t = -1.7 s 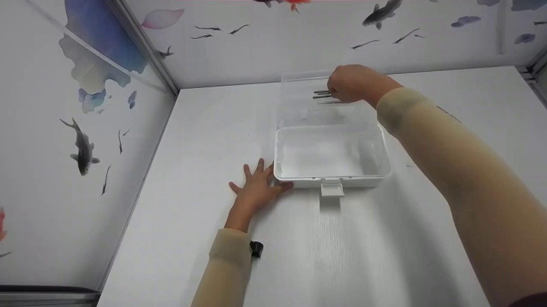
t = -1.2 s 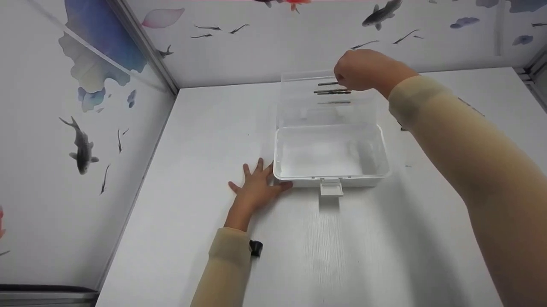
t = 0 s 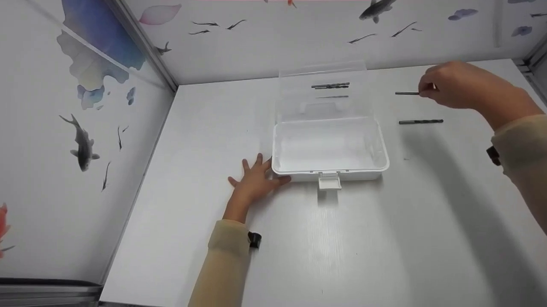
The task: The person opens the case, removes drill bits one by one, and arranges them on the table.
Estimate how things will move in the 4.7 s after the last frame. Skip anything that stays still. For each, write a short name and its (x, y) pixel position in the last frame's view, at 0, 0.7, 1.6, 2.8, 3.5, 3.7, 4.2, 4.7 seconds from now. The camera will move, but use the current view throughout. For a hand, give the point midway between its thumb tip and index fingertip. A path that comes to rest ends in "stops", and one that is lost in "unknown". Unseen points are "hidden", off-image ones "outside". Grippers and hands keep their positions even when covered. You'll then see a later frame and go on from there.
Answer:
long gray drill bit: (413, 93) (419, 122) (418, 128) stops
right hand: (423, 99) (434, 126) (427, 131) (426, 132) (431, 113) (430, 103) (410, 80) (366, 75)

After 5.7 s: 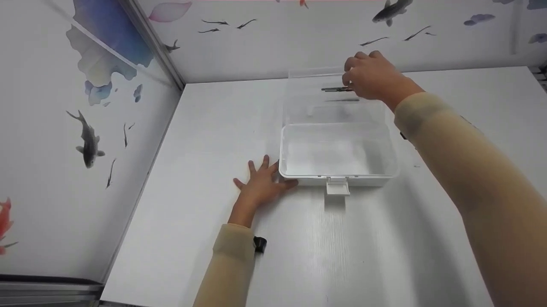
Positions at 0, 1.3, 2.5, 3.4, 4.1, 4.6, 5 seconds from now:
slim gray drill bit: hidden hidden (339, 91) (339, 91) (341, 87) (352, 73) (382, 84)
right hand: (352, 90) (353, 93) (355, 94) (355, 94) (356, 90) (369, 76) (399, 90)

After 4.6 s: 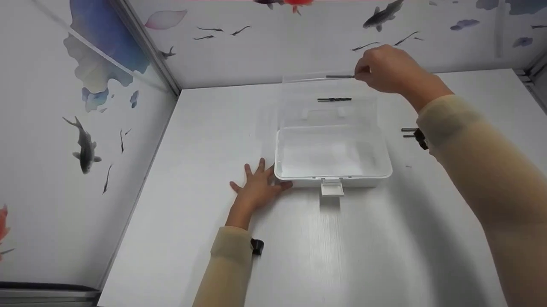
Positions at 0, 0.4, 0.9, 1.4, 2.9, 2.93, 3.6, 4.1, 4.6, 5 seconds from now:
slim gray drill bit: (344, 77) (374, 88) (418, 123) (428, 147) (434, 150) (434, 150) (429, 148) stops
right hand: (361, 80) (390, 93) (433, 129) (442, 150) (445, 152) (445, 152) (440, 150) stops

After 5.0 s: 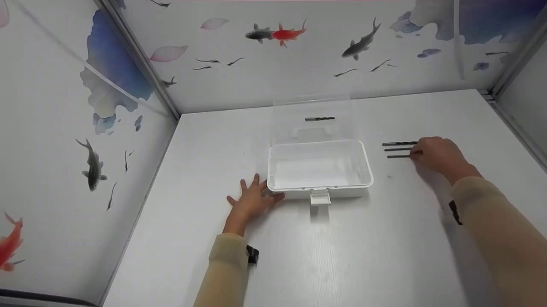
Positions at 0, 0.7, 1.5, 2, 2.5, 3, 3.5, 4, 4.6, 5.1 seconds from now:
right hand: (415, 158) (414, 157) (416, 157) (415, 157) (416, 155) (393, 126) (356, 110) (331, 114) (326, 118) (325, 119)

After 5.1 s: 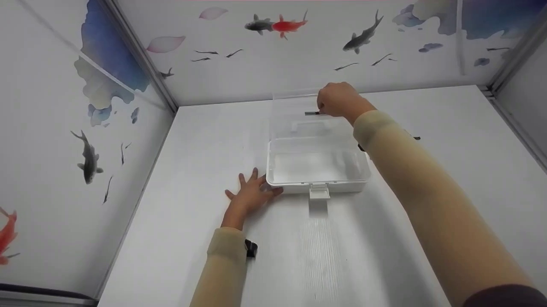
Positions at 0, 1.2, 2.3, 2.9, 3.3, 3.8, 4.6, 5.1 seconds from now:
short black and silver drill bit: hidden (318, 111) (318, 111) (319, 109) (322, 103) (332, 94) (360, 109) (379, 125)
right hand: (325, 113) (326, 113) (327, 114) (327, 112) (331, 106) (342, 97) (370, 114) (390, 129)

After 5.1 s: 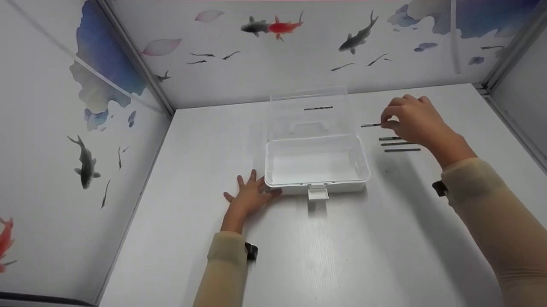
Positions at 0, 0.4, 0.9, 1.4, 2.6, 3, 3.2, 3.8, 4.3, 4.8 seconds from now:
short black and silver drill bit: (376, 125) (395, 143) (403, 157) stops
right hand: (387, 128) (403, 145) (411, 160) (411, 161) (406, 160) (407, 158) (405, 156) (400, 147) (399, 139) (389, 128)

